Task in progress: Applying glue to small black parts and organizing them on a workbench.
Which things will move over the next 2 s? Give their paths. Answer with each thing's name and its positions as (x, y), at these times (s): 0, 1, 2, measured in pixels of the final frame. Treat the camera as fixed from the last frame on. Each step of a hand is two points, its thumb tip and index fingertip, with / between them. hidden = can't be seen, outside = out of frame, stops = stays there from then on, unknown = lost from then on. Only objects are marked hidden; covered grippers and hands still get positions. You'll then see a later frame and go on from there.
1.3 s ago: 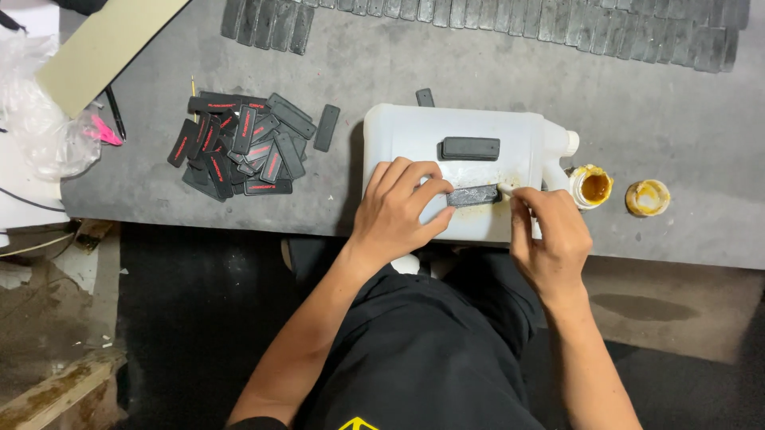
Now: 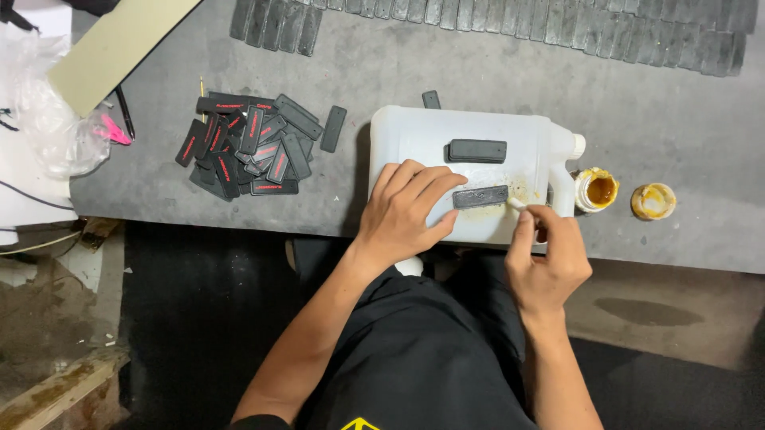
small black rectangular part: (480, 196) (330, 45) (325, 46)
white glue applicator stick: (524, 208) (554, 201) (555, 191)
left hand: (455, 209)/(461, 182) (339, 72)/(326, 55) (320, 77)/(315, 55)
right hand: (530, 210)/(529, 209) (570, 205)/(576, 201) (571, 195)/(576, 191)

